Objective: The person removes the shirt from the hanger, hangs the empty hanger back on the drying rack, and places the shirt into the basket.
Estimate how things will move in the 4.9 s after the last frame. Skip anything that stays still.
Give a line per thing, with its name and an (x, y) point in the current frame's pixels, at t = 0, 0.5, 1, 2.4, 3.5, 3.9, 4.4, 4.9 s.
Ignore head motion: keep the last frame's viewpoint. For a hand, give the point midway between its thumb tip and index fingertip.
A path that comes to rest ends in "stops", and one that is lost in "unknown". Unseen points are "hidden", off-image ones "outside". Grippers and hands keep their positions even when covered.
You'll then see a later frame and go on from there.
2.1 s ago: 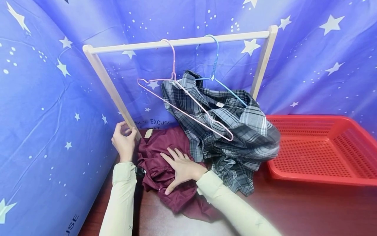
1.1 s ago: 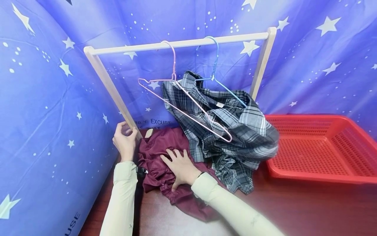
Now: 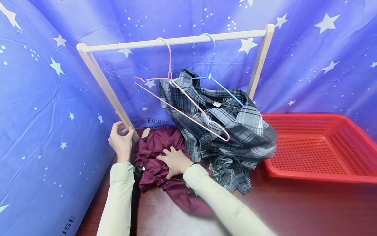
maroon shirt: (165, 167) (165, 167) (165, 168) (168, 170) (174, 170) (184, 175) (198, 181) (210, 185)
right hand: (166, 168) (167, 169) (165, 165) (167, 159) (178, 160) (192, 164) (208, 172) (222, 176)

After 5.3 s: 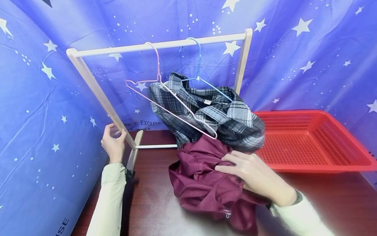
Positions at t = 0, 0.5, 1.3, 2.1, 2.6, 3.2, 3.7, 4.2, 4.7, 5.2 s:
maroon shirt: (214, 182) (235, 178) (281, 163) hidden hidden (317, 122) (294, 135) (287, 138) (288, 140) (298, 140)
right hand: (227, 171) (250, 168) (304, 151) unknown

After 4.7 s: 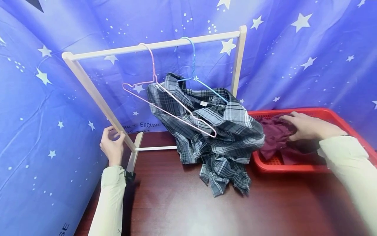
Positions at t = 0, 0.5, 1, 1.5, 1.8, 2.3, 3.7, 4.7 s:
maroon shirt: (287, 139) (295, 140) stops
right hand: (291, 130) (289, 121) (276, 129) (266, 130) (258, 121) (238, 110) (242, 107) (232, 104)

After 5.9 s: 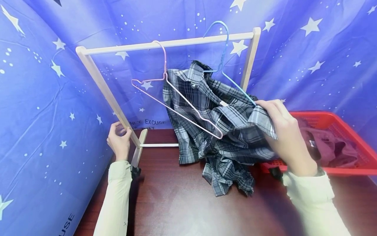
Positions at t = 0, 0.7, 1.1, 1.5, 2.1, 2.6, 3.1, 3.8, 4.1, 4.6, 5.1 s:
gray plaid shirt: (220, 127) (218, 136) (217, 143) (213, 151) (209, 156) (208, 159) (206, 159) (205, 161) stops
blue wire hanger: (221, 77) (222, 95) (218, 103) (210, 117) (205, 131) (203, 136) (200, 143) (196, 147) stops
left hand: (129, 125) (129, 125) (129, 125) (129, 125) (129, 125) (126, 127) (149, 132) (186, 144) (189, 147) stops
right hand: (265, 112) (263, 126) (256, 131) (248, 142) (246, 153) (244, 157) (242, 162) (242, 165) (242, 167) (235, 166) (231, 162)

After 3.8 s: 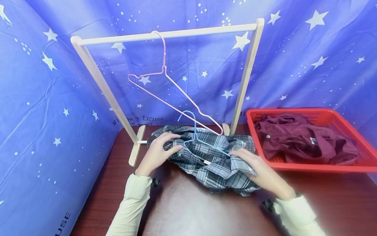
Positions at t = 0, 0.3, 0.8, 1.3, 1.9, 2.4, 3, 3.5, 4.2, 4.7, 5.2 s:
blue wire hanger: (196, 144) (194, 146) (195, 146) (195, 147) (193, 149) (193, 147) (189, 147) stops
left hand: (186, 142) (189, 145) (188, 144) (188, 145) (190, 146) (195, 141) (188, 140) (184, 140) stops
right hand: (242, 163) (243, 165) (237, 164) (232, 160) (230, 161) (229, 161) (237, 165) (242, 165) (248, 164) (249, 166) (243, 174)

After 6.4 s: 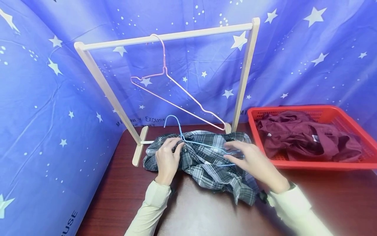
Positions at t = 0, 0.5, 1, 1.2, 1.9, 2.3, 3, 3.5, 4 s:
blue wire hanger: (187, 147) (189, 147) (190, 148) (193, 147) (202, 144) (205, 144) (211, 144) (218, 143) (224, 142)
left hand: (187, 141) (189, 141) (188, 142) (187, 143) (184, 146) (183, 147) (180, 150) (177, 150) (178, 152)
right hand: (229, 152) (226, 153) (229, 152) (234, 151) (245, 152) (248, 152) (257, 151) (266, 150) (275, 148)

